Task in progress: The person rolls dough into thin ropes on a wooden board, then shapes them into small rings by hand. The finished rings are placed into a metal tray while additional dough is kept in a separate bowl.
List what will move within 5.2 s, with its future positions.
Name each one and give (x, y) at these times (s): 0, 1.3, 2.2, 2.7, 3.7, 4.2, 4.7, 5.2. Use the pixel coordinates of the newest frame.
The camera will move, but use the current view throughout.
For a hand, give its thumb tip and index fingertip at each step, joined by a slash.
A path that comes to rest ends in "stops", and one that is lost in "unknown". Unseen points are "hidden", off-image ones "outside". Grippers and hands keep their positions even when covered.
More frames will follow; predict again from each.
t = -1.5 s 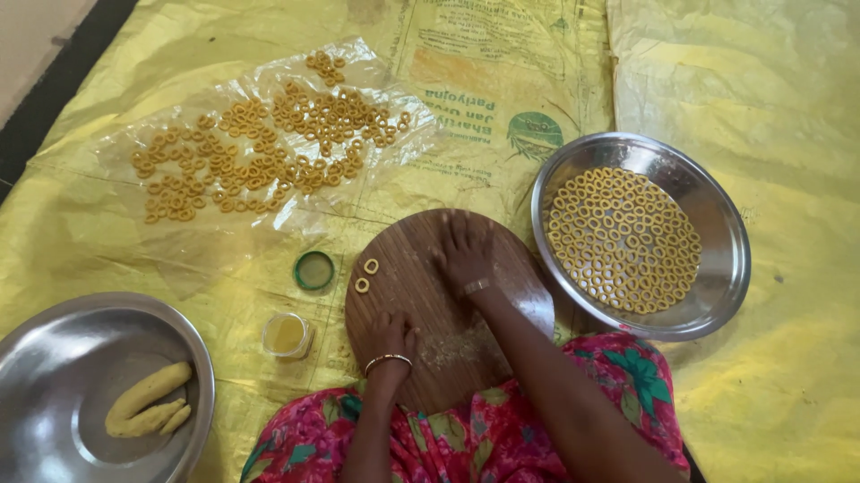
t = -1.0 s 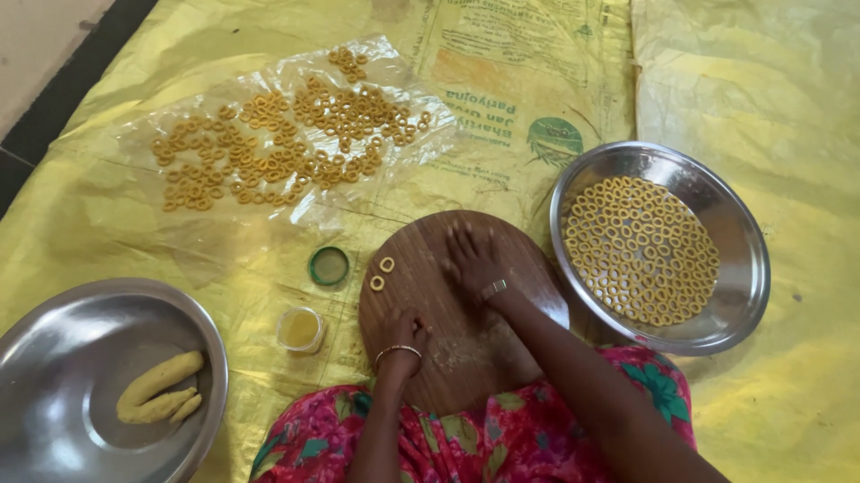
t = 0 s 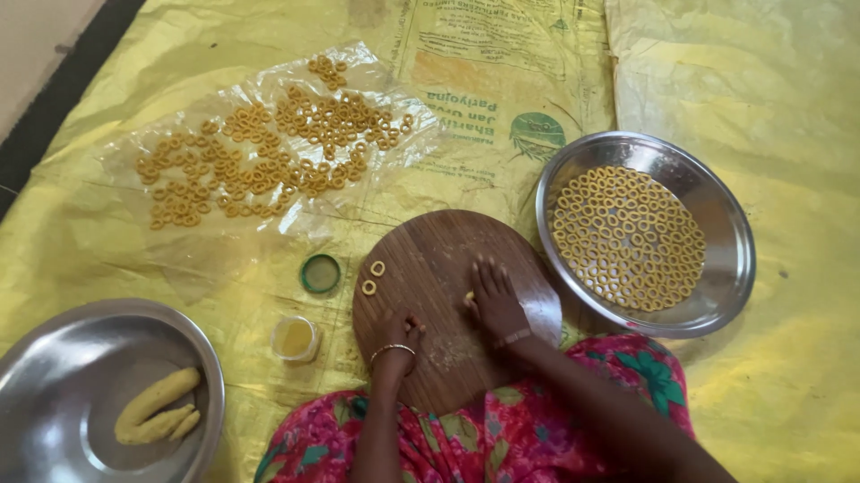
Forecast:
thin yellow dough rope: (472, 297) (452, 315) hidden hidden hidden (476, 327) (451, 293) (474, 310)
right hand: (466, 299)/(474, 262) (462, 322)/(453, 309) (448, 339)/(460, 297) (427, 257)/(445, 223) (436, 266)/(444, 229) (459, 373)/(464, 328) (423, 322)/(426, 283) (481, 325)/(475, 305)

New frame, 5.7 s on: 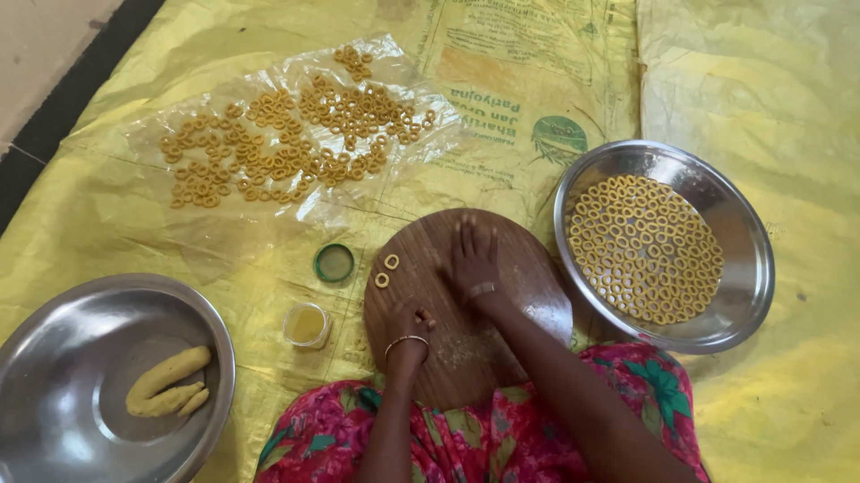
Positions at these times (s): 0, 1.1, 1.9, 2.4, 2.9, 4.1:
thin yellow dough rope: hidden (470, 299) (480, 306) (487, 310) hidden (475, 292)
right hand: (438, 263)/(458, 226) (460, 318)/(463, 279) (458, 278)/(469, 241) (519, 321)/(512, 292) (449, 263)/(464, 226) (436, 333)/(443, 290)

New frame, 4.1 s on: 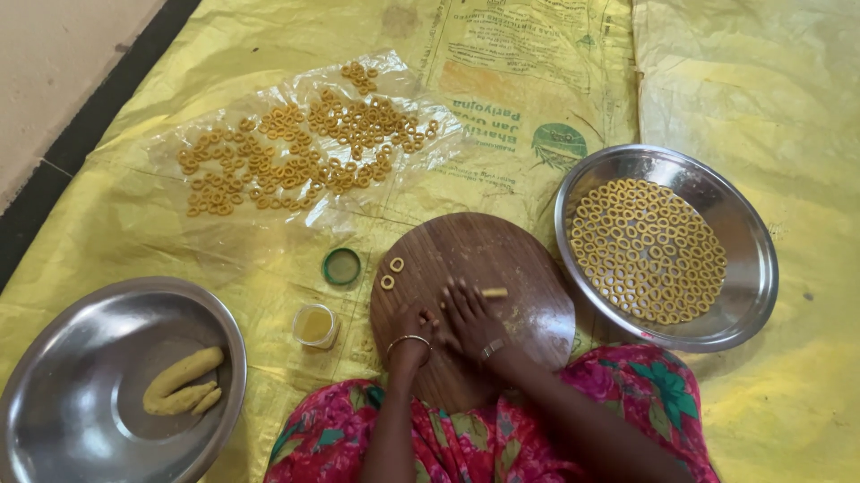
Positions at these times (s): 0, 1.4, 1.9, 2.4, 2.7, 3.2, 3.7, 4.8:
thin yellow dough rope: (478, 294) (468, 284) (467, 289) (478, 309) (476, 279) (481, 280) (485, 295) (495, 300)
left hand: (430, 322)/(425, 316) (408, 296)/(408, 300) (412, 297)/(411, 300) (413, 300)/(414, 303) (409, 300)/(410, 305) (411, 301)/(413, 308) (418, 304)/(419, 309) (422, 306)/(421, 310)
right hand: (439, 335)/(446, 292) (423, 303)/(427, 264) (439, 307)/(442, 270) (461, 348)/(466, 306) (454, 294)/(470, 256) (468, 290)/(488, 253) (481, 322)/(498, 279) (518, 320)/(530, 280)

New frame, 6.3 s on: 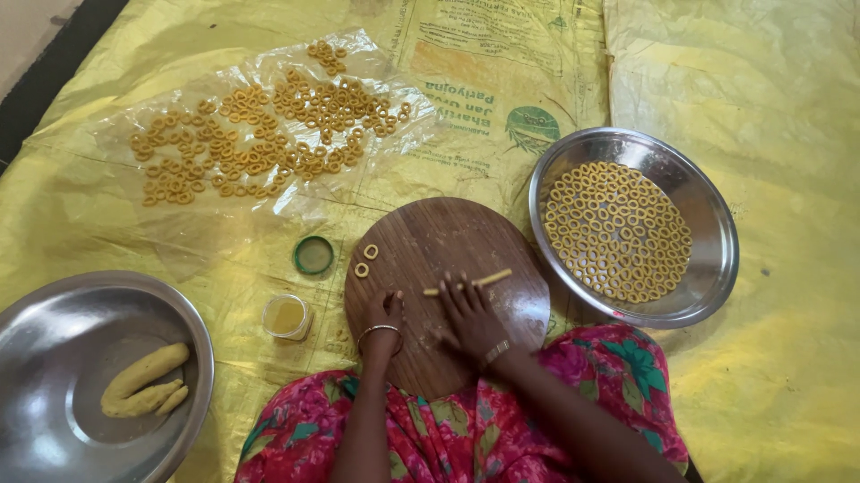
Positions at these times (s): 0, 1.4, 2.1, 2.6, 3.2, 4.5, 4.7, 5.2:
thin yellow dough rope: (469, 284) (465, 295) (459, 286) (461, 299) (462, 296) (469, 290) (470, 267) (474, 274)
left hand: (401, 293)/(401, 299) (392, 288)/(390, 286) (377, 283)/(377, 280) (375, 284)/(376, 281) (375, 283)/(376, 280) (379, 288)/(382, 285) stops
right hand: (434, 333)/(443, 285) (427, 354)/(422, 312) (411, 332)/(406, 292) (422, 351)/(420, 310) (427, 344)/(431, 301) (460, 339)/(472, 288) (451, 277)/(473, 235) (468, 295)/(491, 250)

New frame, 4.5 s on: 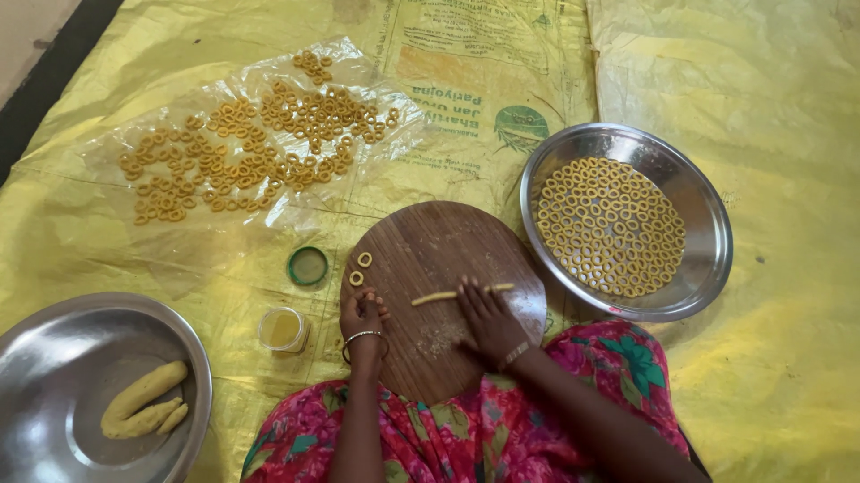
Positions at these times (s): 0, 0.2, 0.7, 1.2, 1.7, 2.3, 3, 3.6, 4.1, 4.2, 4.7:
thin yellow dough rope: (462, 293) (462, 269) (466, 277) (469, 295) (474, 290) (486, 288) (444, 286) (463, 274) stops
right hand: (455, 342)/(465, 291) (444, 281)/(464, 237) (461, 298)/(483, 252) (480, 330)/(498, 284) (501, 304)/(508, 267) (453, 291)/(452, 284) (478, 281)/(476, 268) (441, 327)/(434, 290) (425, 336)/(415, 300) (420, 329)/(410, 295) (412, 321)/(404, 287)

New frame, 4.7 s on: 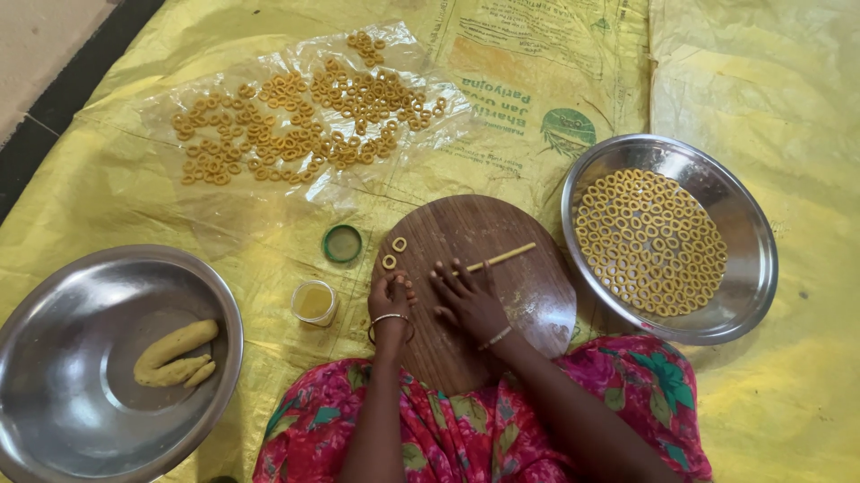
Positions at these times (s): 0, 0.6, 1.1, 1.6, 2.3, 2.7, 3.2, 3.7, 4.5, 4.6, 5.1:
thin yellow dough rope: (486, 263) (485, 259) (484, 259) (488, 259) (493, 273) (490, 263) (494, 279) (495, 278) (489, 265) (495, 274) (499, 274)
right hand: (436, 308)/(432, 273) (435, 298)/(435, 263) (436, 292)/(441, 257) (439, 284)/(449, 250) (460, 310)/(462, 272) (434, 304)/(435, 265) (460, 323)/(459, 286) (456, 328)/(465, 285) (450, 288)/(466, 248) (456, 311)/(471, 269) (464, 311)/(477, 270)

